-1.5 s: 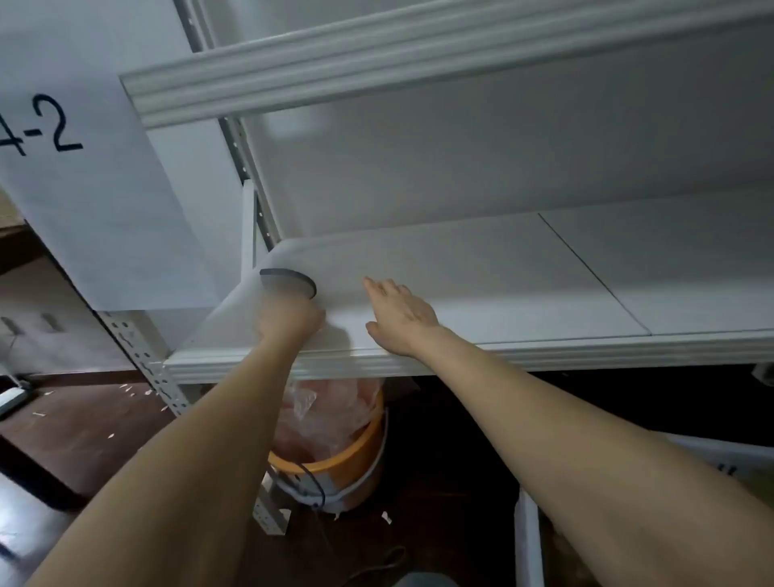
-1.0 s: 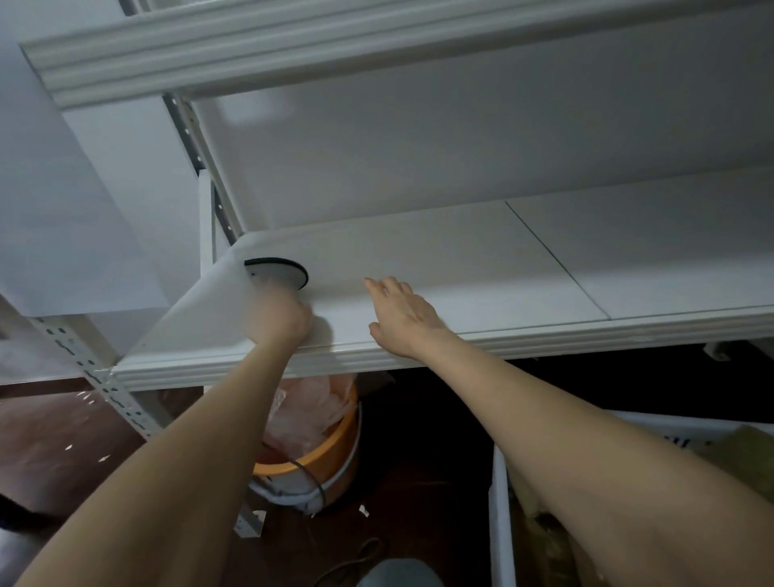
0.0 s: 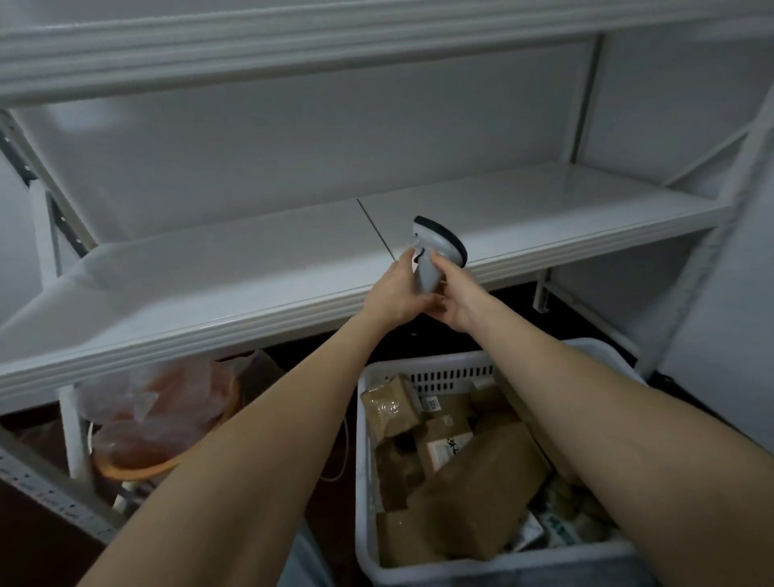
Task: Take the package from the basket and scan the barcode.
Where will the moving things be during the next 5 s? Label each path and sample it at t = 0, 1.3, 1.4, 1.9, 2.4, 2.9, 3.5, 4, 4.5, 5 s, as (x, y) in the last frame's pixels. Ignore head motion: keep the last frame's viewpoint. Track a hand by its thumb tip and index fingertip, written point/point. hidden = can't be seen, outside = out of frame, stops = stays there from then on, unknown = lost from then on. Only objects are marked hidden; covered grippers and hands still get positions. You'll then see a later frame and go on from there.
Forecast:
handheld barcode scanner: (433, 251) (550, 404) (540, 413) (492, 402) (488, 407) (490, 408) (477, 409) (510, 394) (568, 378) (544, 372)
small taped cardboard box: (392, 409) (392, 409) (392, 409) (392, 409) (404, 408) (401, 412) (404, 410) (456, 352) (521, 334) (483, 336)
left hand: (442, 299)/(411, 246) (496, 396)/(476, 370) (471, 416)/(449, 384) (421, 391)/(365, 364) (421, 374)/(385, 384) (412, 376)/(369, 383) (415, 382)/(393, 396) (467, 395)/(433, 343) (530, 387)/(504, 319) (486, 384)/(444, 319)
right hand: (424, 255)/(417, 275) (530, 398)/(526, 401) (523, 407)/(516, 412) (477, 390)/(471, 398) (471, 398)/(468, 405) (472, 399)/(471, 408) (458, 402)/(458, 407) (493, 374)/(490, 386) (552, 345)/(531, 368) (522, 350)/(514, 361)

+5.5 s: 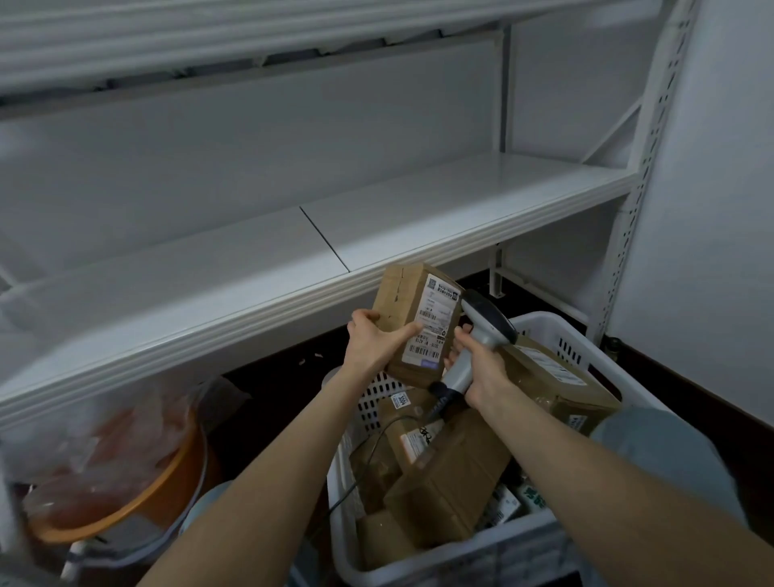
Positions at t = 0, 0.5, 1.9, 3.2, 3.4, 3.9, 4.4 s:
handheld barcode scanner: (479, 334) (486, 344) (489, 339) (487, 352) (488, 356) (491, 353) (483, 353)
small taped cardboard box: (417, 322) (421, 340) (431, 339) stops
left hand: (419, 322)/(374, 311) (429, 339)/(389, 332) (388, 298)/(400, 320) (431, 352)/(383, 311) (420, 325)/(386, 311) (424, 331)/(385, 318) (422, 337)/(408, 324)
right hand: (450, 335)/(453, 335) (460, 343)/(460, 344) (460, 357)/(467, 346) (463, 343)/(461, 355) (461, 348)/(461, 354) (466, 338)/(461, 351) (450, 345)/(449, 352)

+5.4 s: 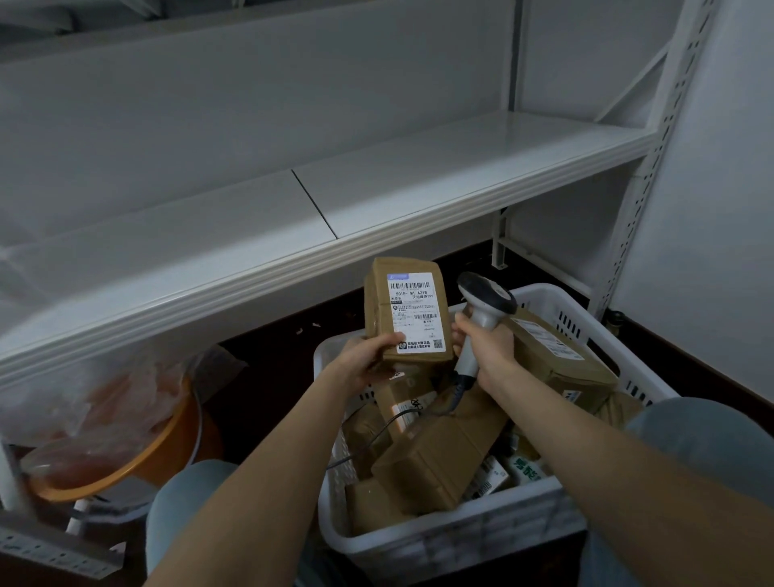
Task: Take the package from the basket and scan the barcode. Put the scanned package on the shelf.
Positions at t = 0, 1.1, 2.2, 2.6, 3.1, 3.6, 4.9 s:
handheld barcode scanner: (481, 311) (454, 360) (448, 361) (448, 360) (465, 327) (465, 189) outside
small taped cardboard box: (409, 310) (406, 307) (408, 308) (409, 309) (412, 298) (414, 161) outside
left hand: (404, 342)/(395, 342) (401, 345)/(388, 338) (402, 344)/(390, 335) (402, 345)/(390, 337) (405, 330)/(386, 319) (406, 173)/(369, 158) outside
right hand: (455, 316)/(459, 320) (437, 376)/(439, 380) (432, 380)/(433, 385) (430, 375)/(436, 378) (444, 333)/(454, 333) (436, 190)/(455, 194) outside

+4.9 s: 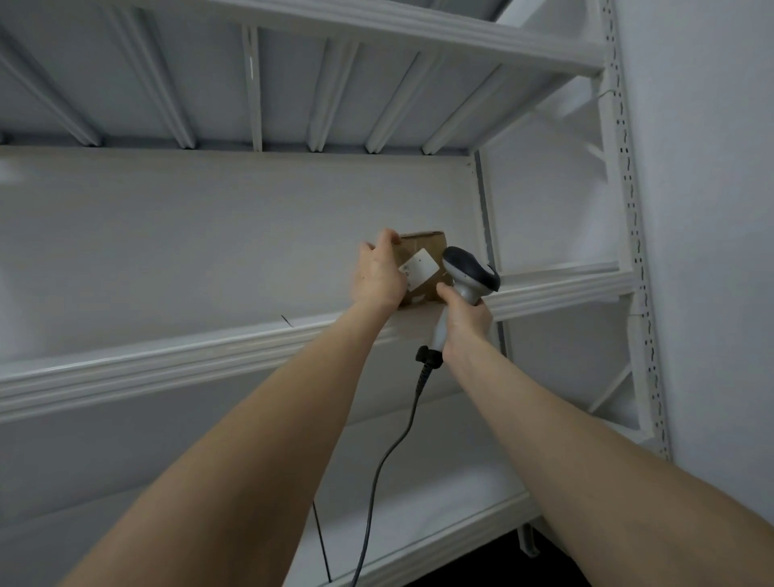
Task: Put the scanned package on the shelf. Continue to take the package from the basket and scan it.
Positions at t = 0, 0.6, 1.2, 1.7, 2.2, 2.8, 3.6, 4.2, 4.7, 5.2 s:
handheld barcode scanner: (463, 287) (488, 331) (525, 569) outside outside outside outside outside stops
left hand: (398, 271)/(397, 241) (434, 332)/(447, 325) (461, 576)/(466, 555) outside outside outside outside outside outside outside
right hand: (436, 288)/(451, 295) (461, 331)/(470, 339) (489, 570)/outside outside outside outside outside outside outside outside

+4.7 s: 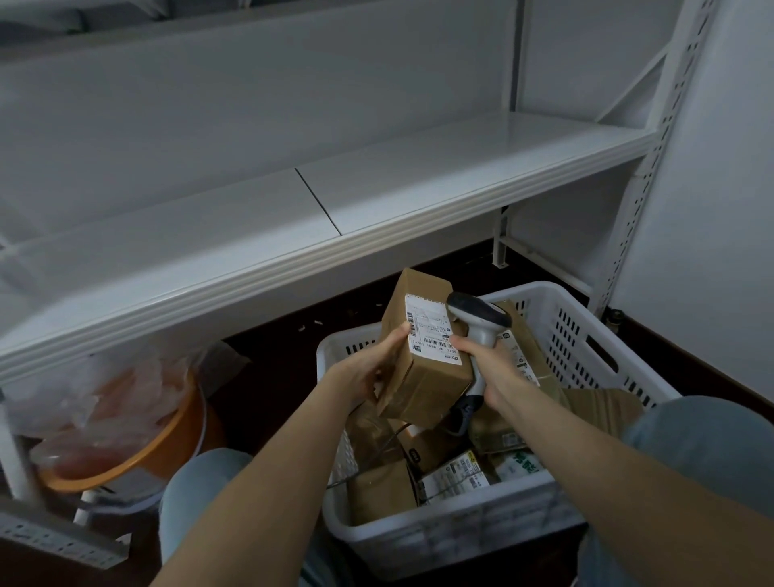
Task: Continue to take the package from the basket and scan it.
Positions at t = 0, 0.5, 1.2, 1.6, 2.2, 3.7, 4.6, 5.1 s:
handheld barcode scanner: (479, 329) (479, 331) (455, 347) (462, 333) (476, 361) (455, 378) (451, 380) (450, 382)
long cardboard box with white labels: (423, 347) (428, 351) (417, 359) (417, 323) (428, 322) stops
left hand: (417, 322)/(400, 354) (424, 334)/(417, 353) (415, 393)/(400, 357) (419, 382)/(404, 348) (412, 365)/(405, 354) (406, 371)/(415, 366) stops
right hand: (447, 341)/(455, 337) (453, 342)/(459, 337) (432, 365)/(446, 357) (436, 354)/(446, 348) (456, 372)/(457, 376) (437, 395)/(437, 398) stops

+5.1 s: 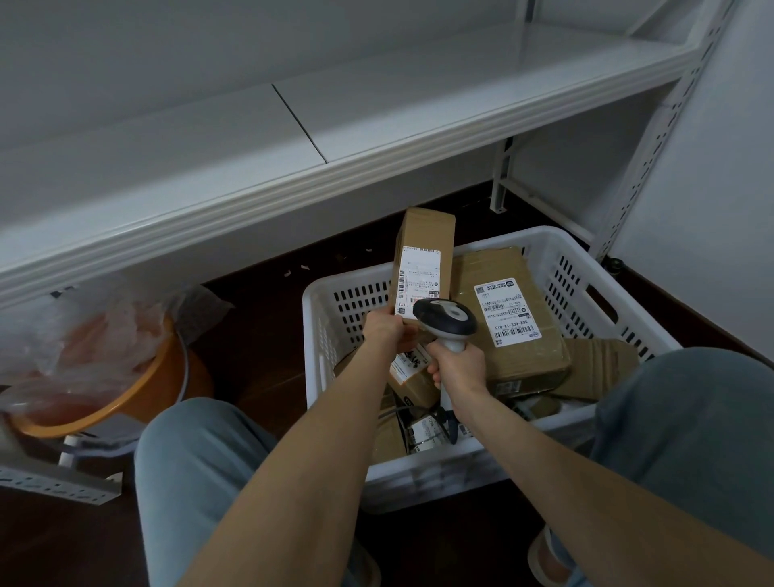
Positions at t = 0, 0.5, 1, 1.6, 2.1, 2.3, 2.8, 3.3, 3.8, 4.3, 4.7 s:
handheld barcode scanner: (446, 332) (464, 304) (442, 297) (484, 281) (500, 268) (504, 264) (505, 267) (494, 264) (491, 266) (480, 267) (478, 277)
long cardboard box with white labels: (423, 266) (409, 269) (412, 256) (385, 254) (412, 259) (419, 260) (427, 268) (417, 269) (415, 284) (415, 308) (413, 280)
left hand: (396, 321)/(408, 313) (367, 306)/(368, 279) (423, 308)/(366, 272) (360, 294)/(351, 276) (371, 331)/(364, 271) (380, 333)/(367, 271) (393, 312)/(397, 285) (379, 288)/(381, 257) (380, 249)/(381, 239) (382, 256)/(366, 260) (439, 283)/(404, 220)
right hand: (429, 347)/(431, 351) (439, 308)/(449, 308) (422, 295)/(418, 300) (459, 278)/(462, 285) (486, 252)/(474, 253) (490, 246)/(468, 253) (479, 257)/(465, 261) (466, 257)/(462, 261) (464, 263)/(475, 267) (454, 269)/(454, 272) (452, 277)/(451, 277)

